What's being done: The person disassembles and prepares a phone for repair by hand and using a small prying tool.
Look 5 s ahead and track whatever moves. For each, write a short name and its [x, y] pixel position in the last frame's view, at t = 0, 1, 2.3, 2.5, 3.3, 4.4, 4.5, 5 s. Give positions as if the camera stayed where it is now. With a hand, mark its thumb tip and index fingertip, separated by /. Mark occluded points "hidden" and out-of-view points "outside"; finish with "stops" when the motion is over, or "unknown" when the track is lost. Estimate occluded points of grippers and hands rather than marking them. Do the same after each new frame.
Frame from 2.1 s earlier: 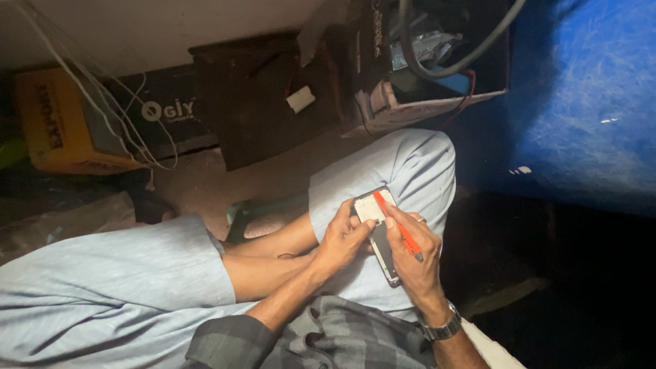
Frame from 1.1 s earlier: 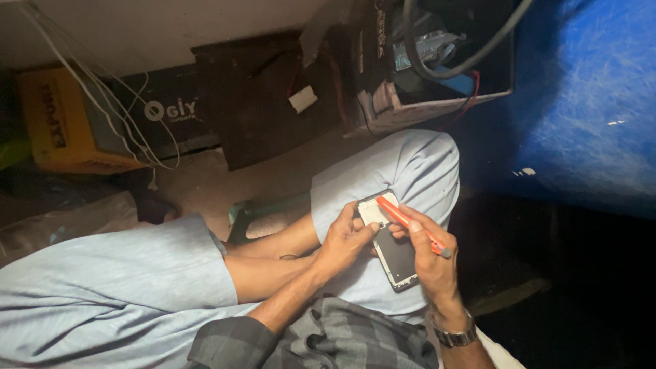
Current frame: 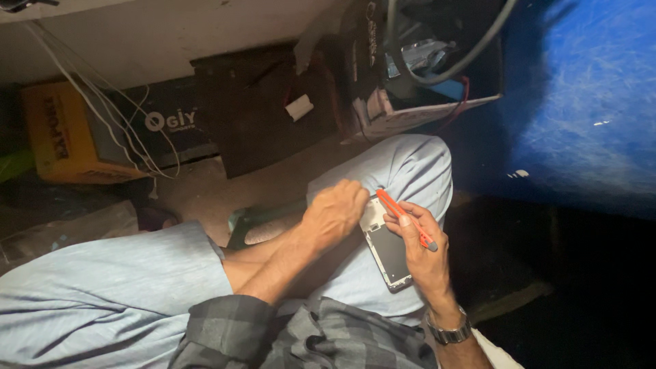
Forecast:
orange prying tool: [407, 219] [387, 229] [390, 230] [389, 231] [396, 223] [399, 223] [399, 224] [391, 226]
left hand: [360, 205]/[360, 198] [367, 221]/[360, 206] [356, 215]/[355, 197] [358, 217]/[359, 200] [356, 216]/[358, 200] stops
right hand: [404, 216]/[399, 205] [382, 229]/[381, 212] [385, 228]/[385, 211] [383, 230]/[383, 212] [389, 221]/[391, 206] [393, 221]/[392, 207] [392, 221]/[391, 208] [385, 225]/[385, 210]

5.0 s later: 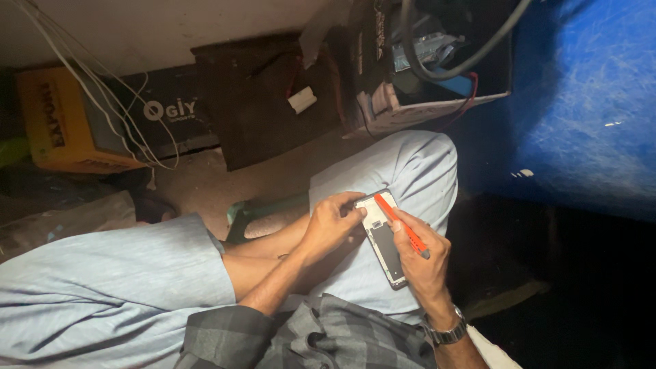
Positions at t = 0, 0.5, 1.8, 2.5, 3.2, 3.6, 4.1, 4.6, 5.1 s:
orange prying tool: [402, 225] [403, 225] [405, 221] [394, 226] [411, 223] [412, 222] [412, 224] [411, 222] [419, 220]
left hand: [363, 210]/[363, 197] [363, 210]/[364, 196] [361, 210]/[363, 195] [361, 208]/[363, 194] [377, 199]/[371, 190] [368, 204]/[367, 196] [318, 161]/[311, 168] [267, 186]/[265, 187] [409, 342]/[386, 314]
right hand: [396, 224]/[396, 208] [396, 222]/[398, 207] [398, 217]/[398, 203] [388, 225]/[389, 209] [406, 218]/[407, 209] [408, 218]/[408, 210] [406, 218]/[406, 209] [407, 217]/[408, 209] [418, 216]/[415, 207]

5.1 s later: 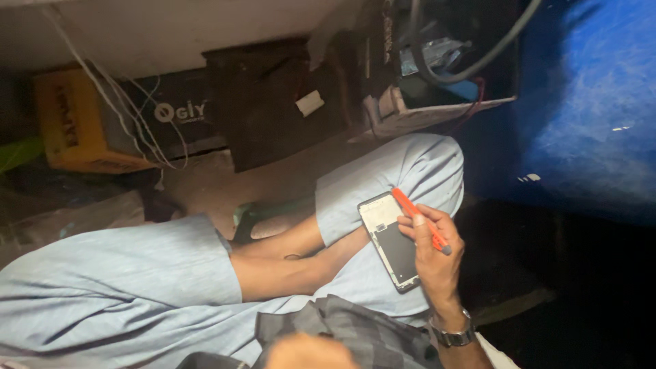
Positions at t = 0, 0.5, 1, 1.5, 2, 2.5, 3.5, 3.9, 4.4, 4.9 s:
opened smartphone frame: [394, 242] [398, 241] [400, 244] [405, 215] [403, 208] [403, 207] [397, 207] [387, 208] [381, 209] [380, 210]
orange prying tool: [421, 220] [437, 216] [438, 220] [477, 219] [391, 236] [386, 233] [402, 229] [416, 222] [430, 220] [432, 220]
left hand: [414, 336]/[391, 310] [441, 349]/[428, 293] [384, 207]/[373, 188] [366, 215]/[360, 205] [367, 221]/[368, 206] [367, 220]/[368, 208] [360, 218]/[360, 204] [353, 218]/[354, 204] [347, 219]/[347, 204] [346, 220]/[345, 205]
right hand: [419, 216]/[416, 207] [440, 211]/[431, 204] [441, 214]/[431, 207] [477, 216]/[467, 200] [384, 235]/[385, 219] [380, 235]/[380, 218] [398, 227]/[401, 211] [411, 221]/[416, 205] [426, 216]/[430, 203] [428, 216]/[432, 203]

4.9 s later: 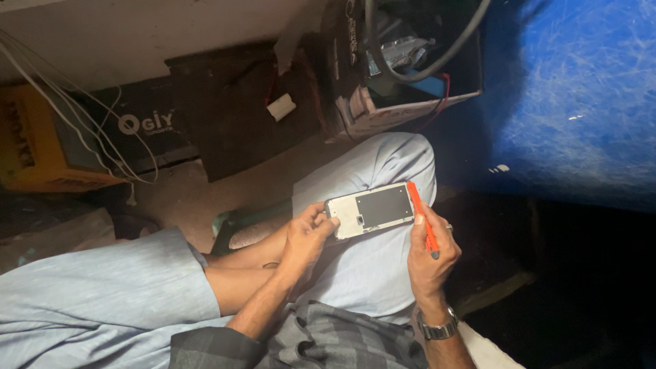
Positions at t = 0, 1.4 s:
left hand: [336, 221]/[336, 206] [371, 210]/[374, 196]

